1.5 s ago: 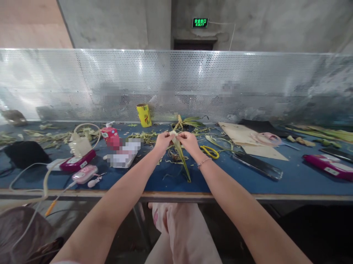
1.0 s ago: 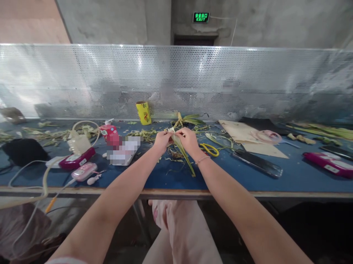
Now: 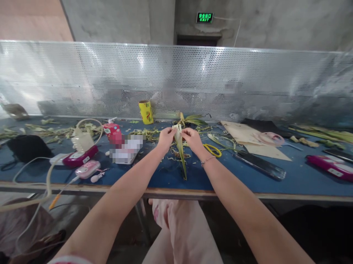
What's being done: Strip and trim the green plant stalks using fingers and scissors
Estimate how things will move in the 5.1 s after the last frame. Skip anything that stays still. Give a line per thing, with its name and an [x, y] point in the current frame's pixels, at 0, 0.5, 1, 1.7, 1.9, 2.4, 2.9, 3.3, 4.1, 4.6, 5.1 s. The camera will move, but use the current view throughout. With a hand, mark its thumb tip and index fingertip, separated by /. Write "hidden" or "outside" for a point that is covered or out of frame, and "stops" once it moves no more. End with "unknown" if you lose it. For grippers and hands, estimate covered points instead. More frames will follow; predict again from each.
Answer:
left hand: [178, 128]/[176, 134] [179, 130]/[178, 132] [176, 129]/[175, 132] [178, 131]/[177, 133] [176, 131]/[175, 133] [174, 130]/[173, 131] [176, 131]/[173, 136] [177, 132]/[172, 138] [176, 131]/[173, 135] [160, 127]/[160, 128] [174, 131]/[171, 134]
right hand: [181, 133]/[181, 134] [181, 132]/[181, 132] [179, 132]/[179, 132] [180, 135]/[180, 134] [179, 134]/[179, 134] [180, 136]/[179, 134] [178, 136]/[179, 136] [180, 135]/[180, 137] [183, 130]/[184, 131] [195, 124]/[196, 126] [176, 140]/[179, 140]

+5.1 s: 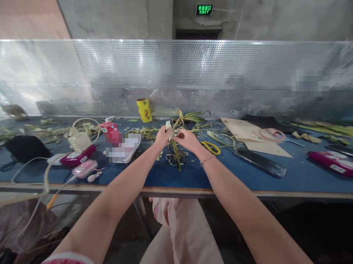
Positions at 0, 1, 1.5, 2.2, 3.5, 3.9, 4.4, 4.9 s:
left hand: [172, 129]/[169, 132] [177, 132]/[175, 134] [174, 131]/[172, 134] [174, 130]/[172, 131] [185, 144]/[182, 144] [180, 131]/[178, 136] [179, 131]/[175, 133] [170, 128]/[168, 130]
right hand: [174, 138]/[177, 138] [180, 133]/[179, 134] [176, 136]/[177, 137] [177, 133]/[178, 134] [181, 130]/[181, 131] [178, 134]/[180, 132] [178, 131]/[180, 132] [174, 136]/[175, 134]

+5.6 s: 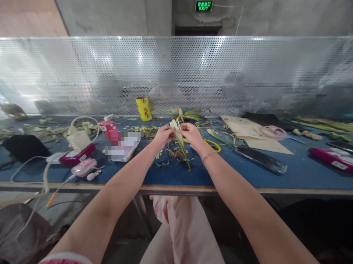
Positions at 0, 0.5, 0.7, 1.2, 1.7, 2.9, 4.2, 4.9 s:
left hand: [177, 128]/[174, 130] [177, 128]/[174, 130] [175, 127]/[171, 129] [170, 125]/[168, 128] [181, 131]/[178, 134] [172, 128]/[170, 131] [176, 131]/[176, 136] [176, 129]/[174, 133]
right hand: [177, 130]/[179, 126] [177, 131]/[180, 125] [176, 130]/[178, 124] [177, 130]/[178, 125] [178, 129]/[180, 127] [176, 132]/[176, 131] [177, 130]/[181, 131] [175, 131]/[176, 132]

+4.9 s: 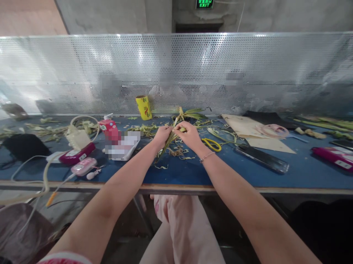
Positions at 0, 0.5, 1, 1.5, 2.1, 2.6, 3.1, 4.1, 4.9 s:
right hand: [175, 130]/[176, 131] [182, 124]/[185, 125] [179, 129]/[181, 129] [177, 130]/[176, 130] [179, 128]/[181, 130] [176, 130]/[177, 131] [177, 129]/[177, 128] [177, 130]/[176, 129] [179, 124]/[181, 124]

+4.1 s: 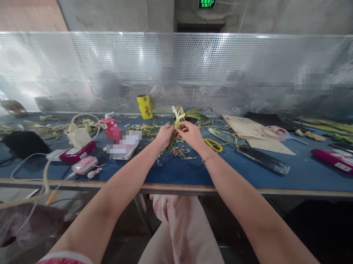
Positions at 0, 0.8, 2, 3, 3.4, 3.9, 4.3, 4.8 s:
right hand: [178, 130]/[177, 128] [180, 124]/[182, 124] [182, 124]/[186, 119] [181, 124]/[185, 120] [180, 126]/[185, 121] [179, 126]/[184, 127] [179, 131]/[180, 133] [180, 133]/[178, 134]

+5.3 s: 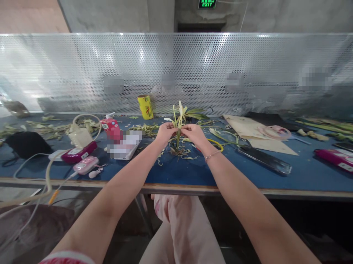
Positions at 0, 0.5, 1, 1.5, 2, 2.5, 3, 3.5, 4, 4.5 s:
left hand: [180, 129]/[178, 126] [179, 127]/[176, 127] [175, 124]/[171, 126] [178, 125]/[176, 126] [179, 130]/[176, 127] [178, 130]/[176, 129] [180, 131]/[180, 129] [184, 132]/[181, 131] [178, 131]/[178, 129] [178, 128]/[175, 130]
right hand: [181, 131]/[180, 130] [181, 128]/[180, 128] [179, 128]/[178, 129] [176, 130]/[176, 132] [180, 130]/[180, 130] [178, 129]/[179, 130] [180, 126]/[179, 128] [180, 128]/[181, 128] [180, 137]/[184, 139] [184, 135]/[184, 138]

